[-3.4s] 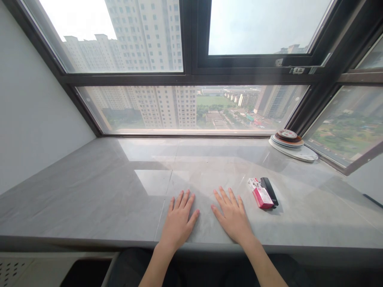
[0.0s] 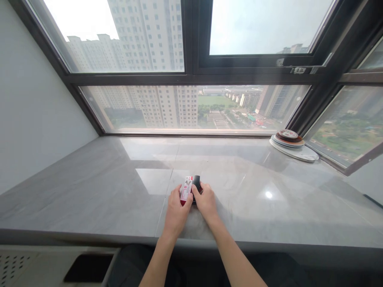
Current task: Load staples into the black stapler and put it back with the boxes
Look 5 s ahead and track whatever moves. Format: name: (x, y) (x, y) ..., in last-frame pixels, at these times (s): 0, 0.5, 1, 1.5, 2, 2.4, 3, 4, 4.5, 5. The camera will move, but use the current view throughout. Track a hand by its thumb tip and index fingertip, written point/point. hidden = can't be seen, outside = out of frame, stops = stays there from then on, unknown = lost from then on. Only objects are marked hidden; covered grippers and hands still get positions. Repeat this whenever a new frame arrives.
black stapler: (197, 187) (220, 196) (219, 196) (220, 200) (200, 194) (213, 194) stops
pink staple box: (186, 192) (171, 183) (155, 196) stops
pink staple box: hidden (186, 197) (186, 197) (187, 196) (199, 212) (204, 210) (206, 210) (197, 210) (202, 210) (204, 209)
left hand: (189, 195)/(183, 184) (177, 184)/(169, 177) (159, 195)/(152, 187) (191, 196)/(186, 187) (203, 220)/(205, 202) (198, 219)/(199, 205) (197, 218)/(198, 210) (195, 216)/(197, 207) (193, 206)/(194, 214) (202, 209)/(202, 199)
right hand: (195, 185)/(195, 187) (220, 194)/(218, 195) (219, 194)/(219, 190) (220, 196)/(222, 190) (194, 196)/(196, 191) (239, 188)/(232, 188) (213, 207)/(216, 214) (199, 213)/(199, 216) (213, 207)/(215, 215) (226, 191)/(223, 187)

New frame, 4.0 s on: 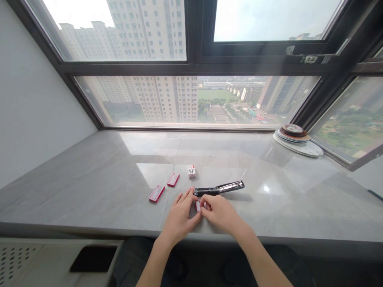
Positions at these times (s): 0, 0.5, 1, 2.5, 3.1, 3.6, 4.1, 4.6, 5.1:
black stapler: (217, 190) (217, 190) (217, 191) (211, 193) (190, 191) (163, 185) stops
small white box: (191, 171) (191, 171) (191, 171) (191, 171) (186, 180) (157, 177) stops
pink staple box: (173, 179) (173, 179) (173, 179) (180, 172) (178, 179) (151, 176) stops
pink staple box: (202, 206) (207, 205) (153, 193) stops
left hand: (199, 212)/(201, 202) (197, 202)/(198, 210) (206, 204)/(206, 195) (191, 185)/(187, 171) (183, 194)/(186, 182) (156, 188)/(160, 178) (156, 188)/(159, 178) (154, 187)/(157, 178) (200, 205)/(201, 189)
right hand: (204, 209)/(204, 211) (217, 202)/(220, 210) (232, 187)/(228, 182) (208, 187)/(207, 185) (192, 189)/(191, 185) (162, 190)/(162, 183) (162, 192)/(163, 182) (169, 192)/(177, 178) (210, 204)/(209, 188)

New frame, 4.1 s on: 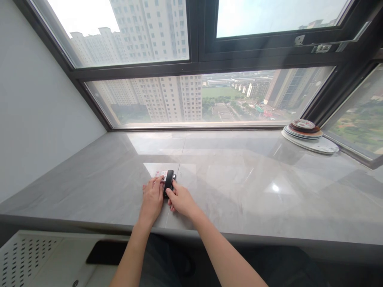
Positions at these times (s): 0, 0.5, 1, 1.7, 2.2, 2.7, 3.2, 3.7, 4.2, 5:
left hand: (162, 186)/(165, 177) (160, 185)/(163, 177) (205, 203)/(206, 188) unknown
right hand: (168, 190)/(168, 181) (174, 190)/(182, 177) (216, 202)/(214, 186) stops

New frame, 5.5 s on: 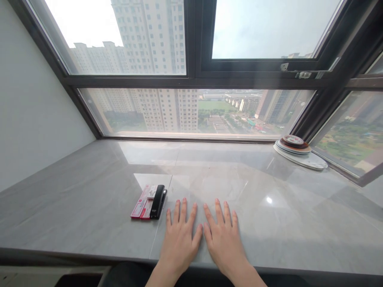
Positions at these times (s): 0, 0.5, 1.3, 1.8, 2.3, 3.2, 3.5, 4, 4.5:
black stapler: (158, 202) (158, 202) (158, 202) (164, 202) (201, 198) (216, 197) stops
pink staple box: (147, 210) (147, 210) (147, 210) (147, 210) (147, 210) (150, 214) (199, 227) (218, 221) (211, 223)
left hand: (200, 226)/(198, 205) (200, 226)/(199, 205) (201, 228)/(200, 206) (197, 241)/(204, 230) (201, 222)/(204, 208) (151, 224)/(150, 214) (197, 234)/(200, 225) (205, 230)/(209, 216) (208, 231)/(209, 219)
right hand: (206, 225)/(205, 206) (204, 225)/(206, 205) (207, 225)/(207, 206) (159, 198)/(163, 186) (195, 198)/(196, 195) (237, 226)/(233, 225) (214, 223)/(211, 226) (225, 220)/(232, 229) (217, 220)/(215, 222)

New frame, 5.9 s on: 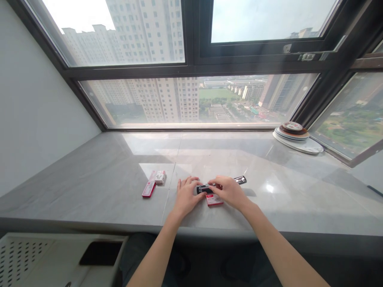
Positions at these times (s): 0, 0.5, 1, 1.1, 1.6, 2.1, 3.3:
black stapler: (218, 186) (218, 186) (221, 186) (220, 186) (206, 186) (222, 185) (213, 190)
pink staple box: (148, 189) (148, 189) (148, 189) (148, 189) (148, 189) (148, 189) (169, 198)
pink staple box: (214, 199) (214, 199) (214, 199) (214, 199) (214, 199) (203, 198) (205, 197)
left hand: (205, 192)/(203, 187) (204, 194)/(203, 187) (205, 192)/(204, 187) (205, 193)/(204, 187) (201, 191)/(202, 183) (201, 204)/(211, 189) (174, 204)/(170, 190)
right hand: (211, 187)/(209, 187) (210, 190)/(213, 190) (237, 184)/(236, 184) (232, 179)/(230, 177) (210, 187)/(209, 184) (222, 182)/(222, 182) (214, 190)/(214, 186)

